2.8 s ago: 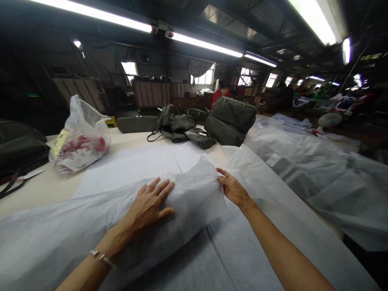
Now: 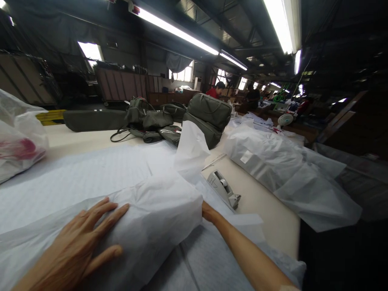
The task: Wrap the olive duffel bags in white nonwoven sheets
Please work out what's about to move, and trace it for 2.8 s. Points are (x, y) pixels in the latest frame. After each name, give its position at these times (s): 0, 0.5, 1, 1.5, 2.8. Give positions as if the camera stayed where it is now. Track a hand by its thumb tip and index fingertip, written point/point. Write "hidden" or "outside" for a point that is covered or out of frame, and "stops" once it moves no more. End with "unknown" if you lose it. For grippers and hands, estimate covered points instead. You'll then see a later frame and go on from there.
duffel bag wrapped in white sheet: (85, 247) (93, 246) (94, 243) (48, 285) (62, 274)
white nonwoven sheet: (209, 194) (224, 207) (224, 207) (224, 207) hidden
piece of clear tape: hidden hidden (241, 199) (258, 200) (125, 194)
left hand: (117, 245)/(125, 209) (112, 240)/(123, 210) (113, 238)/(123, 209) (122, 245)/(129, 209) (131, 258)/(135, 211)
right hand: (188, 203)/(187, 199) (234, 193)/(235, 195) (241, 194)/(241, 198) (255, 196)/(253, 202) (126, 196)/(121, 183)

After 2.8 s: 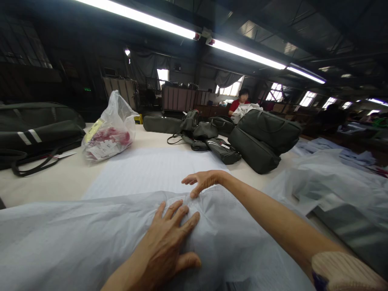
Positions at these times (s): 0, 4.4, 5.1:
duffel bag wrapped in white sheet: (149, 247) hidden outside

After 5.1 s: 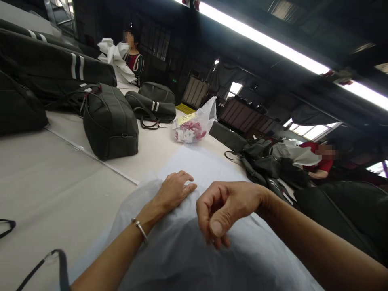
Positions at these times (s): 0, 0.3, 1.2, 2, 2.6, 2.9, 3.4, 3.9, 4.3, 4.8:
duffel bag wrapped in white sheet: (197, 247) (190, 236) (190, 236) (190, 236) (190, 236) (197, 234) (199, 235) (195, 227) (197, 227) (196, 232)
piece of clear tape: hidden (196, 200) (207, 195) (204, 194) (204, 196) (209, 200) (210, 214) (197, 203) stops
left hand: (195, 183)/(195, 185) (187, 186)/(193, 179) (197, 200)/(202, 197) (200, 199)/(204, 200) (191, 195)/(198, 199) (192, 186)/(198, 180) (191, 189)/(185, 193) (190, 190)/(177, 193) (189, 192)/(178, 194) (187, 190)/(181, 189)
right hand: (212, 226)/(206, 229) (208, 197)/(198, 202) (215, 192)/(209, 199) (211, 194)/(206, 197) (207, 195)/(207, 200) (207, 201)/(213, 204) (211, 215)/(212, 214) (201, 205)/(206, 196) (199, 208)/(198, 191) (203, 192)/(194, 184)

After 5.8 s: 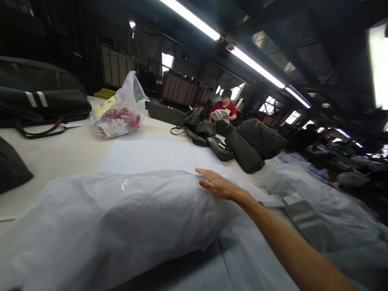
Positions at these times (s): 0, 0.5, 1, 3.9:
duffel bag wrapped in white sheet: (130, 222) (160, 199) (187, 213) outside
right hand: (198, 182)/(194, 170) (181, 186)/(176, 174) (235, 186)/(220, 166) (354, 256)/(326, 247)

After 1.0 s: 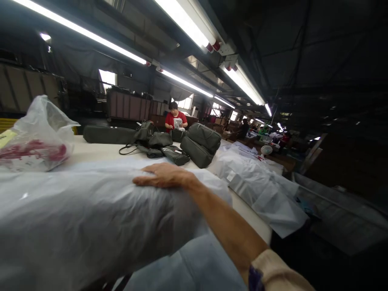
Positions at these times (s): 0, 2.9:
duffel bag wrapped in white sheet: (97, 226) (268, 179)
right hand: (132, 185)/(138, 173) (255, 199)/(245, 202)

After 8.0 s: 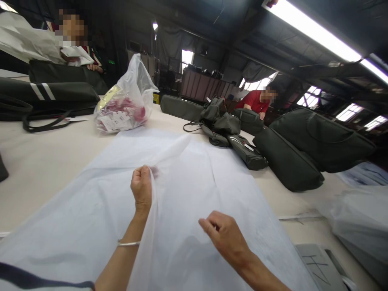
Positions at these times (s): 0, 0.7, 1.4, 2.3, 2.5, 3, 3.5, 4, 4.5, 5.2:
white nonwoven sheet: (149, 214) (154, 212) (152, 206) (154, 202) (154, 202) (157, 200) (161, 199) (160, 199) (159, 202) (152, 205)
right hand: (201, 220)/(204, 230) (195, 192)/(196, 180) (206, 185)/(210, 177) (206, 181)/(206, 174) (200, 182)/(202, 175) (200, 184)/(202, 173) (201, 184)/(202, 175) (200, 183)/(202, 174) (204, 175)/(206, 169) (238, 202)/(234, 198)

